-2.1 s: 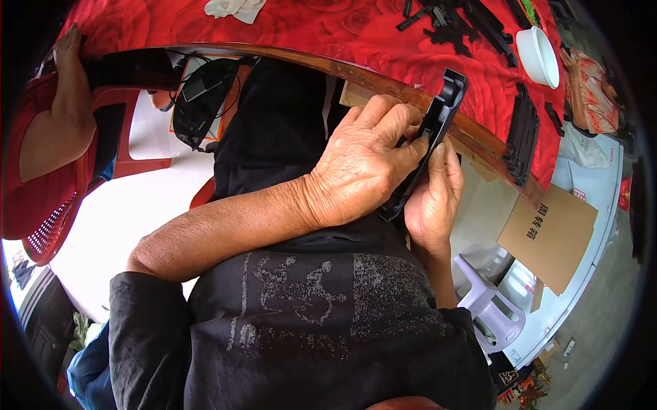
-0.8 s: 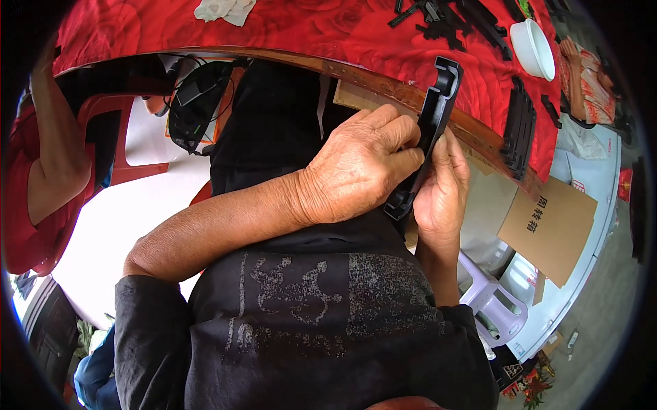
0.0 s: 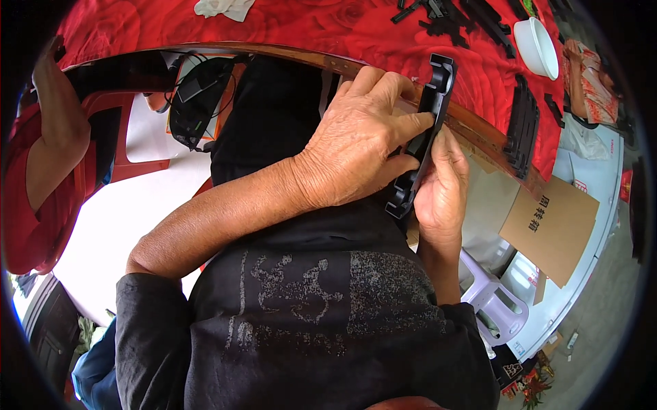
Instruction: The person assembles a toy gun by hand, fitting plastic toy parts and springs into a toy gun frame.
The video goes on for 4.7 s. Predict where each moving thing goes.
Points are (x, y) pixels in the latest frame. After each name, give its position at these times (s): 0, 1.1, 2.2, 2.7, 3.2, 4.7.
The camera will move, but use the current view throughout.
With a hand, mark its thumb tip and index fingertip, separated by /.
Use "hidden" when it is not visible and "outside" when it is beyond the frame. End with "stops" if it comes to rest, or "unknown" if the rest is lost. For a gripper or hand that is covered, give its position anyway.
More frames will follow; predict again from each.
long black plastic toy frame: (425, 137) (420, 140) (457, 134) (451, 136) (442, 138) (394, 148)
left hand: (401, 160)/(429, 118) (398, 161)/(422, 119) (334, 74)/(335, 68) (314, 156)/(314, 151) (323, 139)/(323, 138) (380, 127)/(384, 114)
right hand: (443, 134)/(426, 113) (438, 131)/(415, 114) (477, 125)/(453, 101) (470, 127)/(445, 105) (460, 131)/(440, 109) (391, 179)/(391, 141)

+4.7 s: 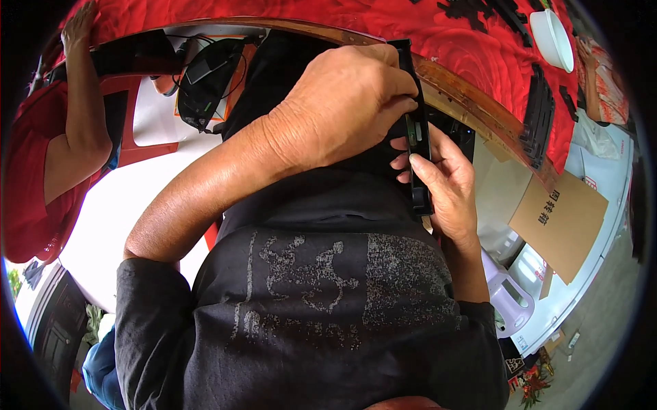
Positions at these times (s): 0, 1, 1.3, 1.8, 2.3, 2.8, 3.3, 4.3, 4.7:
long black plastic toy frame: (416, 127) (419, 128) (421, 131) (425, 121) (425, 121) (426, 120) (427, 122) (411, 129) (429, 132)
left hand: (403, 104)/(406, 91) (406, 134)/(406, 128) (403, 134)/(394, 130) (409, 125)/(405, 116) (409, 122)/(402, 110) (410, 122)/(403, 111) (407, 121)/(400, 113) (394, 130)/(386, 121) (414, 130)/(408, 118)
right hand: (412, 159)/(411, 121) (428, 160)/(425, 121) (431, 161)/(430, 127) (433, 151)/(435, 130) (433, 151)/(439, 130) (433, 151)/(438, 131) (430, 151)/(435, 133) (411, 156)/(415, 139) (431, 150)/(433, 128)

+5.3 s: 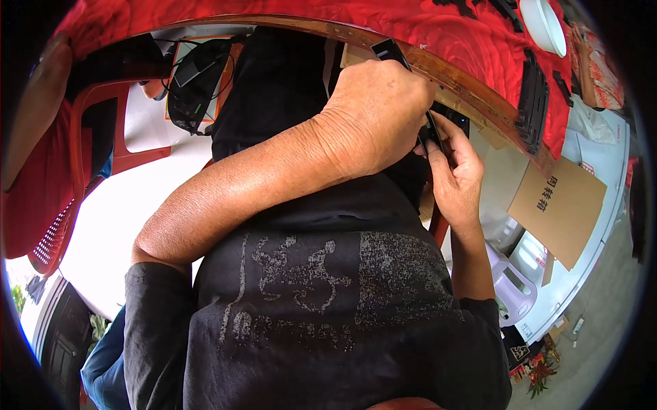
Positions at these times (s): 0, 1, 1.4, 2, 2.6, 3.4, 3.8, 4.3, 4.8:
long black plastic toy frame: (429, 121) (441, 126) (442, 125) (445, 128) (439, 123) (440, 90) (440, 86) (445, 76) (441, 63)
left hand: (413, 118)/(405, 109) (422, 116)/(412, 104) (424, 116)/(415, 103) (427, 114)/(417, 106) (414, 110)/(409, 102) (424, 98)/(421, 83) (427, 121)/(419, 107) (440, 105)/(425, 99) (438, 83)/(421, 88)
right hand: (430, 142)/(428, 115) (437, 139)/(438, 114) (436, 141)/(437, 115) (436, 137)/(439, 112) (421, 123)/(418, 122) (431, 113)/(430, 121) (435, 112)/(433, 121) (435, 106)/(429, 111) (420, 94)/(421, 99)

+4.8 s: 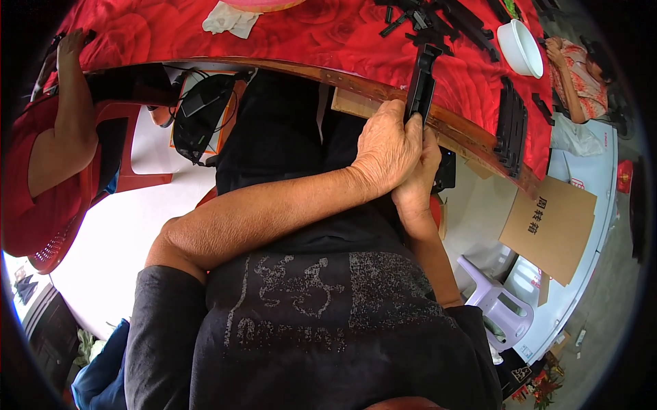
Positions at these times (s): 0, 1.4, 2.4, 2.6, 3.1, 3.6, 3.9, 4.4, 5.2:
long black plastic toy frame: (419, 100) (421, 146) (424, 150) (422, 150) (422, 156) (422, 159) (428, 161) stops
left hand: (416, 119)/(402, 125) (408, 155)/(399, 170) (414, 154)/(401, 189) (411, 155)/(401, 190) (413, 161)/(405, 179) (410, 164)/(407, 182) (418, 166)/(402, 190) (423, 167)/(403, 196) (420, 165)/(407, 192)
right hand: (400, 130)/(403, 135) (457, 130)/(431, 110) (455, 138)/(432, 122) (449, 140)/(428, 122) (457, 143)/(434, 124) (457, 146)/(436, 123) (459, 149)/(434, 126) (457, 154)/(436, 131) (456, 155)/(434, 137)

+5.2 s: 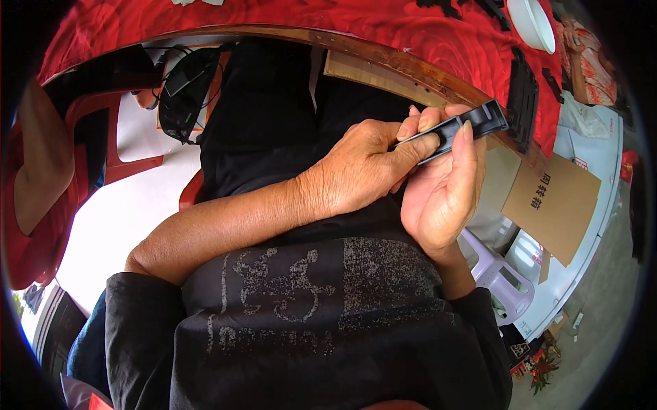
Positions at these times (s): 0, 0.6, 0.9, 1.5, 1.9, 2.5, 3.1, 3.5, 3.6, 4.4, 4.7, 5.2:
long black plastic toy frame: (443, 137) (435, 142) (429, 139) (426, 138) (428, 137) (431, 141) (429, 140) (427, 138) (421, 138) stops
left hand: (429, 139)/(413, 168) (421, 143)/(418, 158) (414, 146)/(414, 153) (410, 143)/(409, 148) (420, 140)/(402, 168) (416, 150)/(400, 177) (407, 151)/(395, 171) (413, 142)/(400, 169) (406, 147)/(404, 159) (406, 151)/(398, 167) (402, 147)/(398, 160) (381, 158)/(385, 157)
right hand: (473, 131)/(447, 108) (482, 133)/(457, 105) (477, 131)/(452, 105) (469, 127)/(446, 104) (471, 128)/(447, 104) (460, 129)/(439, 109) (457, 132)/(435, 106) (465, 127)/(440, 110) (466, 127)/(441, 110) (462, 128)/(441, 112) (460, 125)/(434, 109) (482, 116)/(461, 101)

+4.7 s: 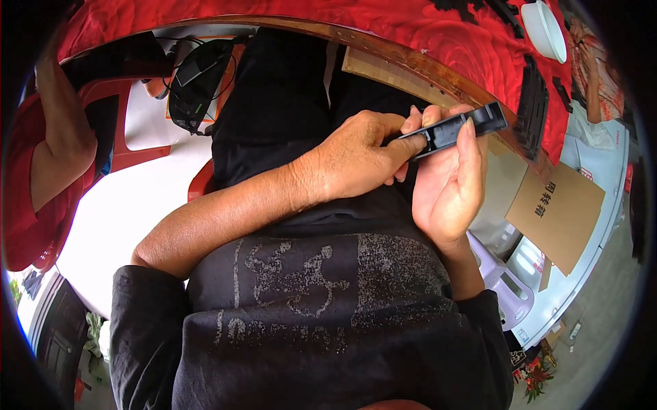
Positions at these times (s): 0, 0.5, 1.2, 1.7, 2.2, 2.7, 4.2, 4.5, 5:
long black plastic toy frame: (434, 137) (436, 137) (452, 133) (454, 132) (449, 131) (445, 131) (450, 117) stops
left hand: (417, 146)/(411, 159) (396, 156)/(398, 155) (398, 183)/(439, 136) (391, 179)/(440, 132) (386, 184)/(438, 132) (387, 185)/(436, 130) (390, 172)/(436, 114) (390, 165)/(438, 111) (393, 167)/(440, 114)
right hand: (475, 128)/(451, 111) (496, 120)/(476, 104) (511, 113)/(485, 101) (503, 118)/(481, 103) (493, 115)/(470, 107) (498, 115)/(467, 106) (498, 101)/(466, 89) (495, 98)/(467, 90) (483, 102)/(460, 94)

